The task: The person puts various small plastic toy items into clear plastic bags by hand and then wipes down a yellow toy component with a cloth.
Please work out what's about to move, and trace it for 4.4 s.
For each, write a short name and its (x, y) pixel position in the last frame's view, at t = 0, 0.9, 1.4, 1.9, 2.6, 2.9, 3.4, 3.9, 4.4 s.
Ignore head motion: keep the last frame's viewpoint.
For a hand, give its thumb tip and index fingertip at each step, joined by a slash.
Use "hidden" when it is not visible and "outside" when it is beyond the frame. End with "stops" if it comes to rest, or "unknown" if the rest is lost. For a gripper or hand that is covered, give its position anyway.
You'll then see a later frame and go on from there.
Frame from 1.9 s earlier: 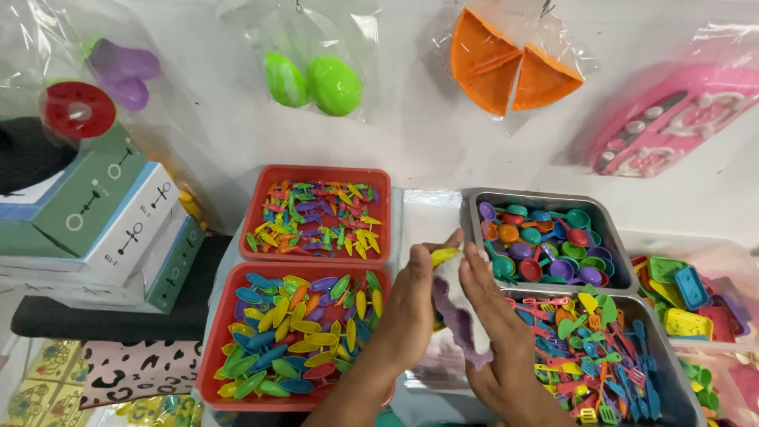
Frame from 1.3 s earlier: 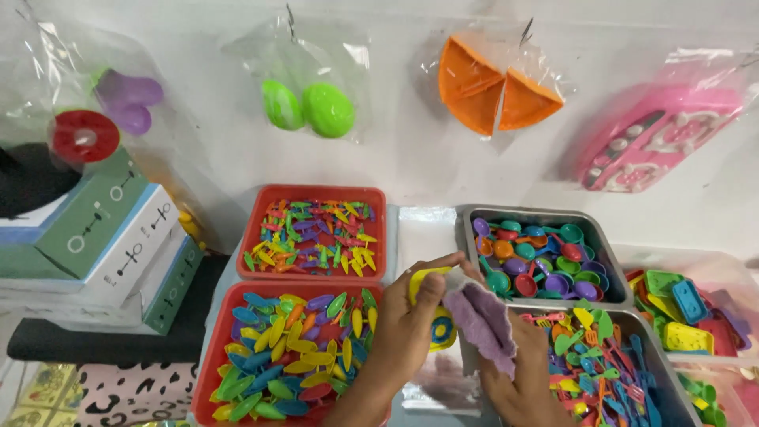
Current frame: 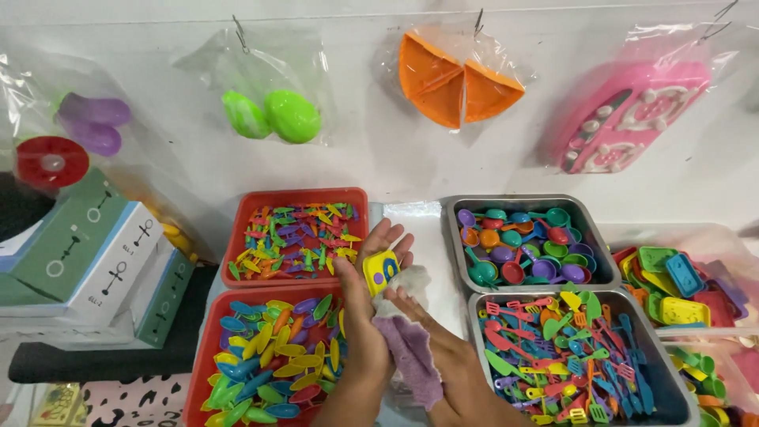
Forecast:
small yellow toy stove with blue burners: (382, 278) (396, 291) (392, 279) (424, 297) (404, 273) hidden hidden hidden hidden
grey and purple cloth: (408, 338) (436, 322) (399, 346) (458, 287) (410, 336) (442, 284) (436, 316) (437, 325) (423, 319)
left hand: (337, 264)/(394, 223) (373, 256)/(400, 224) (333, 276)/(404, 228) (440, 273)/(450, 267) (344, 284)/(415, 230) (403, 284)/(430, 244) (384, 280)/(419, 229) (394, 297)/(417, 232) (377, 272)/(417, 231)
right hand: (412, 378)/(384, 319) (437, 345)/(421, 318) (396, 374)/(386, 315) (460, 317)/(441, 291) (404, 372)/(393, 303) (434, 320)/(420, 294) (417, 361)/(403, 307) (426, 352)/(412, 301) (415, 354)/(405, 300)

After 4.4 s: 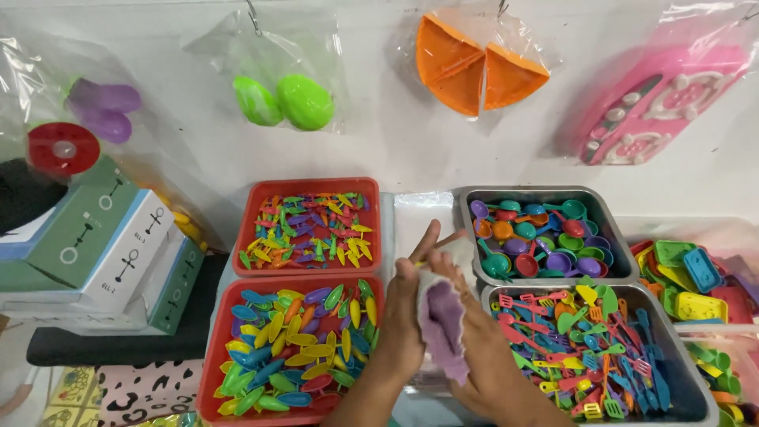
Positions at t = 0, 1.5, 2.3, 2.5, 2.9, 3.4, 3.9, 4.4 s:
small yellow toy stove with blue burners: hidden (433, 309) (426, 301) (419, 301) (419, 278) (422, 289) (419, 296) (429, 298)
grey and purple cloth: (442, 316) (455, 308) (457, 308) (452, 311) (447, 326) (467, 321) (452, 324) (478, 313)
left hand: (397, 267)/(436, 223) (402, 267)/(447, 226) (399, 268)/(436, 224) (390, 271)/(430, 222) (388, 273)/(430, 218) (415, 311)/(440, 225) (365, 268)/(437, 221) (418, 310)/(454, 238)
right hand: (434, 352)/(423, 295) (450, 330)/(442, 281) (459, 329)/(449, 284) (451, 338)/(443, 292) (443, 345)/(432, 303) (457, 338)/(443, 309) (451, 361)/(441, 306) (471, 314)/(461, 287)

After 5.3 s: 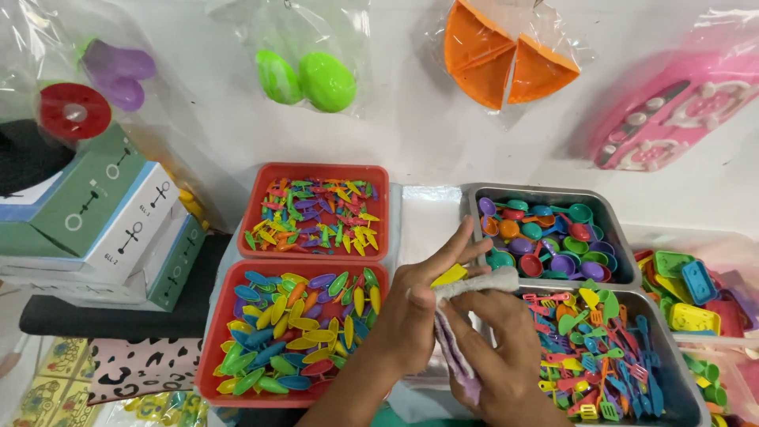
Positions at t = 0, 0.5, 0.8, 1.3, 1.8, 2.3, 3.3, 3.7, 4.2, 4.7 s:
small yellow toy stove with blue burners: (447, 281) (431, 303) (416, 288) (370, 270) (414, 260) (422, 264) (407, 270) (400, 272) (447, 277) (501, 282)
grey and purple cloth: (463, 323) (482, 294) (455, 300) (408, 331) (438, 303) (438, 319) (438, 301) (415, 325) (501, 317) (524, 344)
left hand: (416, 291)/(475, 220) (457, 273)/(464, 217) (382, 228)/(434, 209) (292, 242)/(352, 218) (372, 251)/(438, 204) (391, 239)/(447, 215) (375, 240)/(436, 210) (359, 249)/(422, 221) (482, 270)/(501, 232) (476, 248)/(506, 214)
right hand: (443, 347)/(441, 308) (465, 307)/(461, 268) (451, 328)/(445, 276) (407, 361)/(403, 313) (432, 358)/(417, 293) (440, 350)/(425, 296) (438, 360)/(423, 299) (438, 379)/(421, 321) (492, 381)/(491, 313) (532, 403)/(519, 349)

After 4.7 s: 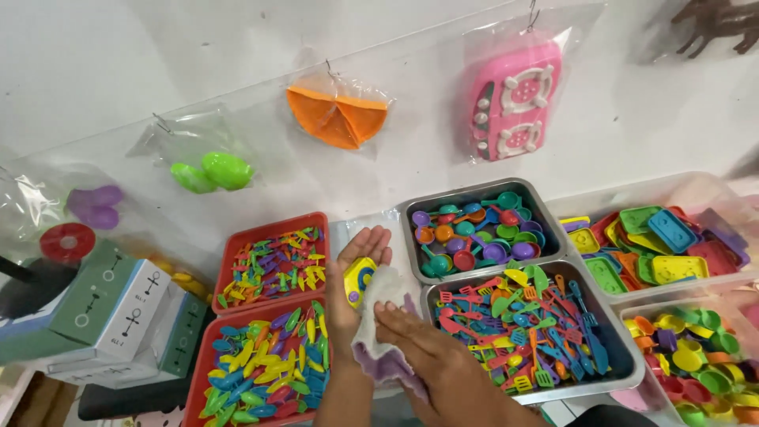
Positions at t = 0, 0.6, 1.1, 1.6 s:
small yellow toy stove with blue burners: (361, 283) (374, 253) stops
grey and purple cloth: (387, 326) (515, 262) (462, 295) (394, 304)
left hand: (332, 263)/(367, 231) (386, 242)/(373, 216) (445, 306)/(436, 251) (364, 295)/(366, 282)
right hand: (402, 372)/(379, 331) (506, 253)/(510, 251) (445, 290)/(461, 281) (424, 292)/(428, 273)

